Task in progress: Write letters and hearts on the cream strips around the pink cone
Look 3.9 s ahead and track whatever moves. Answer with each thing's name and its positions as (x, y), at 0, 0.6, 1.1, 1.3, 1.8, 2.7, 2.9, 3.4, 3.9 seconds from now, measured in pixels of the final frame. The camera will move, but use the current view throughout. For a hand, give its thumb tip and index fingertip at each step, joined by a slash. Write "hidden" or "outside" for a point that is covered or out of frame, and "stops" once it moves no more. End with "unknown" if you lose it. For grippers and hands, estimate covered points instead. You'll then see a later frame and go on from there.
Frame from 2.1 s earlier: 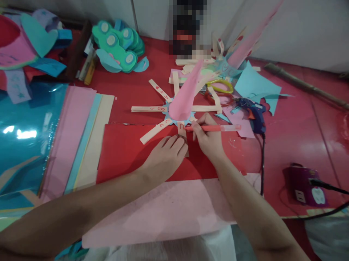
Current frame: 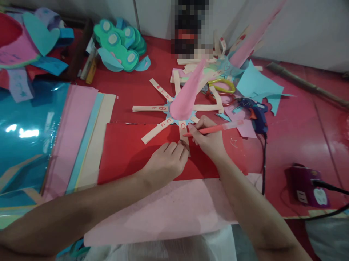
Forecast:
right hand: (187, 124)/(200, 133) (187, 125)/(199, 134) (190, 126)/(200, 134) (190, 124)/(200, 133) (190, 122)/(199, 132) (191, 126)/(201, 134) (191, 126)/(201, 134) (193, 124)/(204, 132) (201, 115)/(201, 122)

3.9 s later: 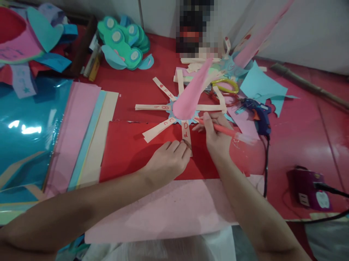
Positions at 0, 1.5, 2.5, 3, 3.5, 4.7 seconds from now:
red marker pen: (222, 129) (200, 132) (211, 131) (212, 131) (209, 133) (207, 132)
left hand: (186, 150)/(185, 148) (188, 153)/(191, 151) (188, 146)/(188, 139) (188, 149)/(190, 143) (189, 151)/(192, 145) (196, 160)/(184, 161)
right hand: (205, 115)/(204, 122) (191, 123)/(186, 119) (203, 117)/(202, 119) (202, 116)/(201, 120) (195, 121)/(197, 122) (193, 120)/(195, 124)

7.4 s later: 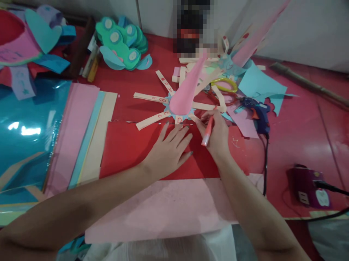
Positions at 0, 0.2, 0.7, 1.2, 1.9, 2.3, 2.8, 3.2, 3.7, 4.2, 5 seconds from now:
red marker pen: (209, 128) (212, 127) (211, 131) (203, 134) (221, 131) (216, 128) (210, 130) (211, 129) (214, 127) (224, 129) (215, 125)
left hand: (190, 148)/(191, 135) (186, 142)/(187, 130) (182, 136)/(179, 124) (179, 136)/(179, 124) (181, 138)/(184, 126) (182, 139)/(182, 124) unknown
right hand: (195, 119)/(203, 120) (197, 117)/(204, 118) (193, 123)/(198, 121) (188, 127)/(188, 126) (212, 118)/(213, 110) (207, 117)/(209, 115) (203, 124)/(202, 117) (205, 125)/(204, 115) (205, 121)/(208, 113) (216, 116)/(218, 112) (200, 114)/(196, 120)

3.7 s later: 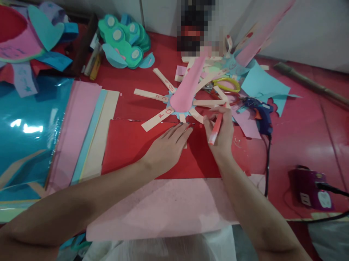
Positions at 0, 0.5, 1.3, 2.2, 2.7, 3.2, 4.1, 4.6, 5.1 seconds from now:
red marker pen: (216, 126) (227, 129) (218, 125) (218, 125) (223, 125) (211, 125) (218, 124) (220, 123) (221, 124)
left hand: (180, 140)/(189, 129) (182, 142)/(191, 133) (185, 143)/(191, 133) (185, 142)/(184, 130) (184, 141)/(186, 129) (184, 140)/(187, 129) (186, 142)/(189, 131) stops
right hand: (207, 120)/(210, 113) (219, 115)/(221, 112) (203, 113)/(198, 119) (202, 114)/(198, 119) (214, 112)/(212, 111) (201, 121)/(203, 117) (207, 120)/(211, 114) (209, 123)/(211, 113) (210, 122)/(213, 113)

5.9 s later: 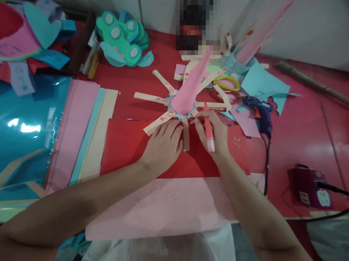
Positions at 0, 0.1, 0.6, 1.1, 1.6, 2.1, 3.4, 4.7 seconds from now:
red marker pen: (208, 128) (208, 128) (223, 127) (217, 122) (215, 123) (215, 123) (221, 121) (219, 123)
right hand: (197, 122)/(196, 118) (196, 122)/(195, 119) (212, 113)/(198, 112) (197, 115)/(201, 121) (194, 117)/(199, 122) (195, 116)/(199, 124) (203, 111)/(204, 119) (197, 120)/(204, 131)

